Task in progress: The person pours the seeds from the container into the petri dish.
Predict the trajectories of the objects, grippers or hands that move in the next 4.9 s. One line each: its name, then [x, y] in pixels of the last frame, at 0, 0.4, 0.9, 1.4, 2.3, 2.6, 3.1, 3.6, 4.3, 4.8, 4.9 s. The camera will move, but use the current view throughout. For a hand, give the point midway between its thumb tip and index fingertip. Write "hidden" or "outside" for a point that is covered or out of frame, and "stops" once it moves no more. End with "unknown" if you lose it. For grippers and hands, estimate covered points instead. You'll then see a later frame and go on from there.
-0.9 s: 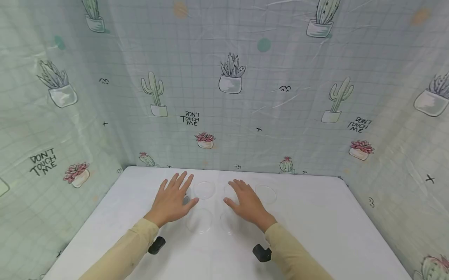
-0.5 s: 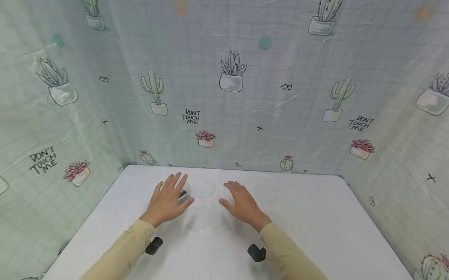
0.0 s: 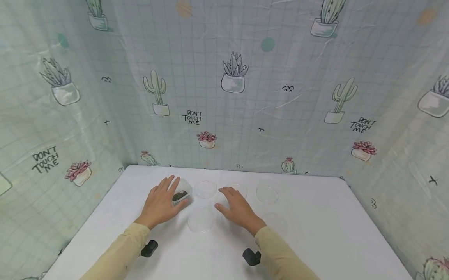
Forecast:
small translucent plastic container: [180, 195] [180, 195] [180, 195] [180, 195] [180, 195] [180, 195] [180, 195] [180, 192] [179, 188] stops
pile of dark seeds: [180, 196] [180, 196] [180, 196] [180, 196] [180, 196] [180, 196] [180, 196] [179, 193] [178, 188] stops
right hand: [216, 198] [213, 200] [215, 197] [216, 194] [213, 189] [212, 188] unknown

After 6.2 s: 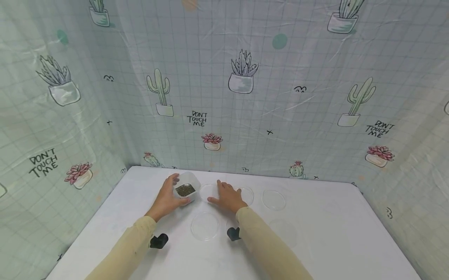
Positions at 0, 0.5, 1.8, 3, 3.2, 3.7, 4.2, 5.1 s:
small translucent plastic container: hidden [187, 186] [193, 183] [197, 183] [198, 183] [199, 183] stops

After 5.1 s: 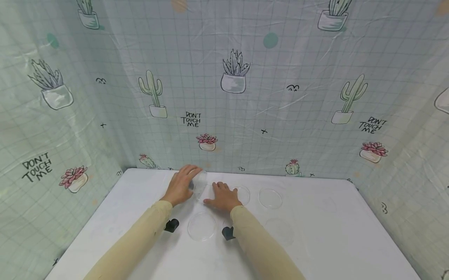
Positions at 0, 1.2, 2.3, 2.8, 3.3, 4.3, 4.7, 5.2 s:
pile of dark seeds: hidden hidden [197, 187] [198, 187] [205, 192] stops

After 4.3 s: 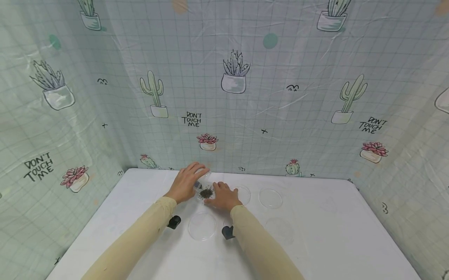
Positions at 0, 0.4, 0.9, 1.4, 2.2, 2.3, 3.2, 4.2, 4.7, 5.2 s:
small translucent plastic container: [201, 180] [201, 180] [201, 180] [202, 179] [200, 178] [199, 178] [194, 178] [186, 180] [184, 182] [182, 184]
left hand: [199, 179] [200, 179] [200, 179] [201, 178] [200, 177] [199, 177] [191, 177] [183, 180] [181, 181] [177, 182]

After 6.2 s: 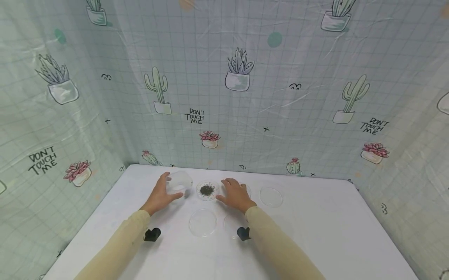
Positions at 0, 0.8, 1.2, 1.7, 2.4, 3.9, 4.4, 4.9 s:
left hand: [173, 183] [170, 186] [171, 185] [172, 186] [177, 187] [187, 197] [189, 202] [192, 208]

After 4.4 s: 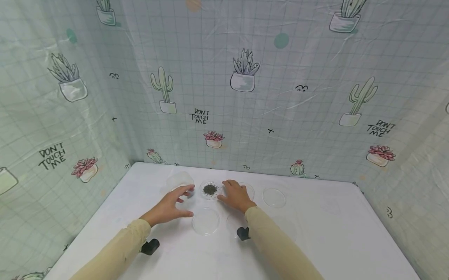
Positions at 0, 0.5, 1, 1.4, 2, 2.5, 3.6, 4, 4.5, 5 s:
clear petri dish lid: [206, 221] [206, 221] [206, 221] [206, 221] [206, 221] [206, 221] [205, 214] [206, 210] [207, 204] [209, 202]
left hand: [193, 201] [195, 206] [197, 213] [199, 217] [201, 219] [204, 221] [204, 215] [206, 210] [207, 206] [209, 203]

